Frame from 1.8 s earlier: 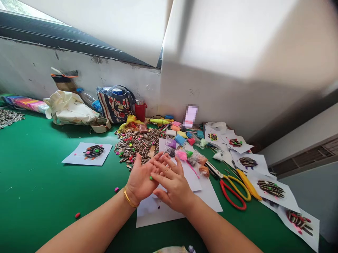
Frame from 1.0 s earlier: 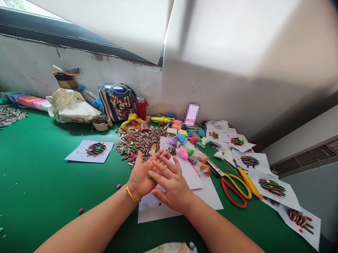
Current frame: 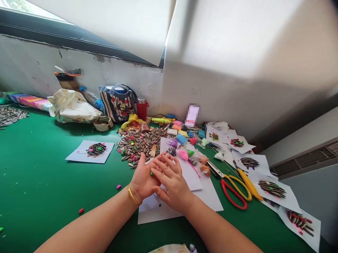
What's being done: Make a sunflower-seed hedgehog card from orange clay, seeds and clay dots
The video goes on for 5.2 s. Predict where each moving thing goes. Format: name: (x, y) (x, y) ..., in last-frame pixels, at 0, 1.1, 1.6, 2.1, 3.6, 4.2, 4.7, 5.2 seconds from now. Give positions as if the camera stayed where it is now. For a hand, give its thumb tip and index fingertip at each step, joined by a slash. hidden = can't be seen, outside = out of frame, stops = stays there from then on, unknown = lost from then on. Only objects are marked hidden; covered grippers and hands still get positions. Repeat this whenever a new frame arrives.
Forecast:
small green clay dot: (152, 174) (170, 166) (170, 168) (170, 167) (170, 168) (180, 160) (177, 174) (177, 175)
left hand: (146, 152)/(167, 152) (168, 165)/(172, 167) (169, 166)/(169, 170) (170, 165)/(169, 170) (170, 164)/(172, 170) (162, 157)/(167, 162) (159, 155)/(161, 159) (158, 155)/(159, 160)
right hand: (153, 187)/(151, 169) (173, 168)/(169, 164) (172, 169)/(168, 166) (171, 169)/(168, 166) (170, 171)/(168, 166) (181, 162)/(179, 159) (181, 174)/(177, 173) (181, 175)/(177, 175)

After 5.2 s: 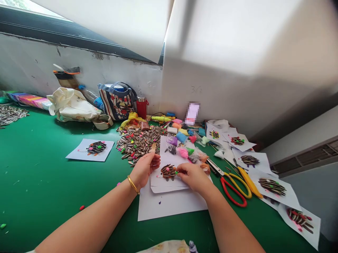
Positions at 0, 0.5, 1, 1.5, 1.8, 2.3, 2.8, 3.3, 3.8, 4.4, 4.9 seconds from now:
small green clay dot: (176, 173) (175, 173) (175, 173) (177, 171) (175, 168) (170, 166) stops
left hand: (158, 153)/(159, 158) (158, 153)/(160, 158) (158, 153)/(160, 158) (158, 153)/(160, 159) (158, 153)/(161, 159) (160, 154)/(161, 159) (160, 153)/(161, 160) (160, 153)/(161, 159) (159, 153)/(161, 160) (166, 162)/(169, 158) (165, 162)/(170, 162)
right hand: (181, 173)/(176, 173) (179, 172)/(175, 173) (179, 172)/(175, 174) (180, 172)/(177, 174) (179, 168)/(175, 167) (173, 166)/(170, 166) (172, 166)/(169, 166) (172, 167)/(170, 167) (177, 165)/(170, 163) (181, 170)/(170, 158) (179, 169)/(169, 166)

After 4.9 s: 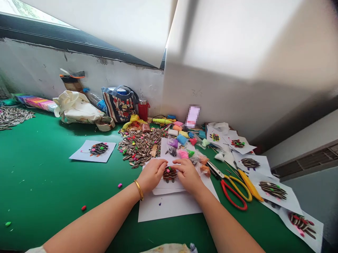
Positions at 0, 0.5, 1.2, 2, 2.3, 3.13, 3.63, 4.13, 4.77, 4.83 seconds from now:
small green clay dot: (171, 168) (171, 168) (171, 168) (172, 168) (174, 166) (158, 159) (94, 164) (95, 158) (97, 150) (97, 150)
sunflower-seed hedgehog card: (170, 174) (170, 174) (170, 174) (170, 175) (171, 173) (157, 167) (90, 171) (86, 175) (93, 157) (93, 157)
left hand: (166, 164)/(170, 164) (164, 161)/(168, 163) (155, 184)/(160, 165) (155, 166)/(153, 155) (161, 166)/(157, 168) (147, 162)/(141, 165) (76, 166)/(75, 170) (98, 164)/(100, 160) unknown
right hand: (180, 171)/(169, 168) (184, 169)/(174, 162) (182, 167)/(178, 162) (182, 162)/(183, 164) (181, 160)/(184, 163) (182, 160)/(179, 164) (179, 163)/(177, 164) stops

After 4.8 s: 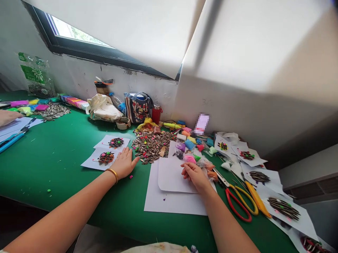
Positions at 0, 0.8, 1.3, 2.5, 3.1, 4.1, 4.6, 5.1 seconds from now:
small blank white paper sheet: (177, 175) (177, 175) (184, 177) (180, 162) (179, 155) (177, 163) stops
right hand: (184, 165)/(181, 167) (184, 164)/(181, 167) (192, 161)/(189, 160) (186, 167)/(181, 164) (185, 166)/(181, 164) (191, 161)/(193, 162) (191, 162)/(193, 158) (190, 161)/(190, 161)

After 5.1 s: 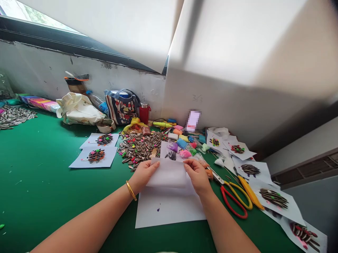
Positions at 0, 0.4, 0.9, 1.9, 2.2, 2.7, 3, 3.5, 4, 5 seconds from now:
small blank white paper sheet: (168, 173) (169, 173) (168, 173) (169, 174) (169, 173) (168, 179) (169, 189) (172, 168) stops
left hand: (162, 163)/(162, 168) (162, 162)/(160, 169) (161, 162)/(161, 169) (161, 162)/(158, 171) (161, 162)/(158, 171) (164, 166)/(160, 175) (168, 174)/(161, 183) (169, 171)/(171, 162) (167, 169)/(167, 165) (161, 163)/(159, 164)
right hand: (184, 164)/(184, 163) (184, 164)/(184, 163) (184, 164)/(184, 163) (184, 164)/(184, 163) (184, 164)/(184, 163) (182, 171)/(180, 170) (177, 180)/(175, 182) (182, 164)/(180, 165) (180, 166)/(177, 166) (180, 165)/(178, 166)

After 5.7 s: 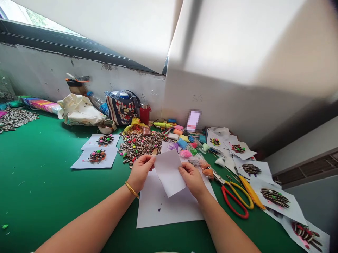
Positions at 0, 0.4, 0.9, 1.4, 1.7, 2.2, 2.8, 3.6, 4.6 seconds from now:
small blank white paper sheet: (171, 172) (172, 169) (173, 165) (173, 165) (169, 170) (172, 166) (175, 171) (170, 200) (173, 193)
left hand: (156, 158)/(154, 161) (167, 169)/(166, 175) (167, 169)/(167, 168) (166, 166)/(162, 172) (161, 162)/(163, 162) (166, 167)/(166, 169) (164, 165)/(160, 175) (167, 185)/(167, 192) (161, 176)/(162, 180)
right hand: (179, 167)/(177, 168) (181, 166)/(179, 166) (181, 165)/(179, 164) (182, 165)/(180, 164) (178, 168)/(175, 168) (180, 167)/(178, 165) (184, 164)/(182, 165) (174, 183)/(170, 179) (181, 180)/(179, 182)

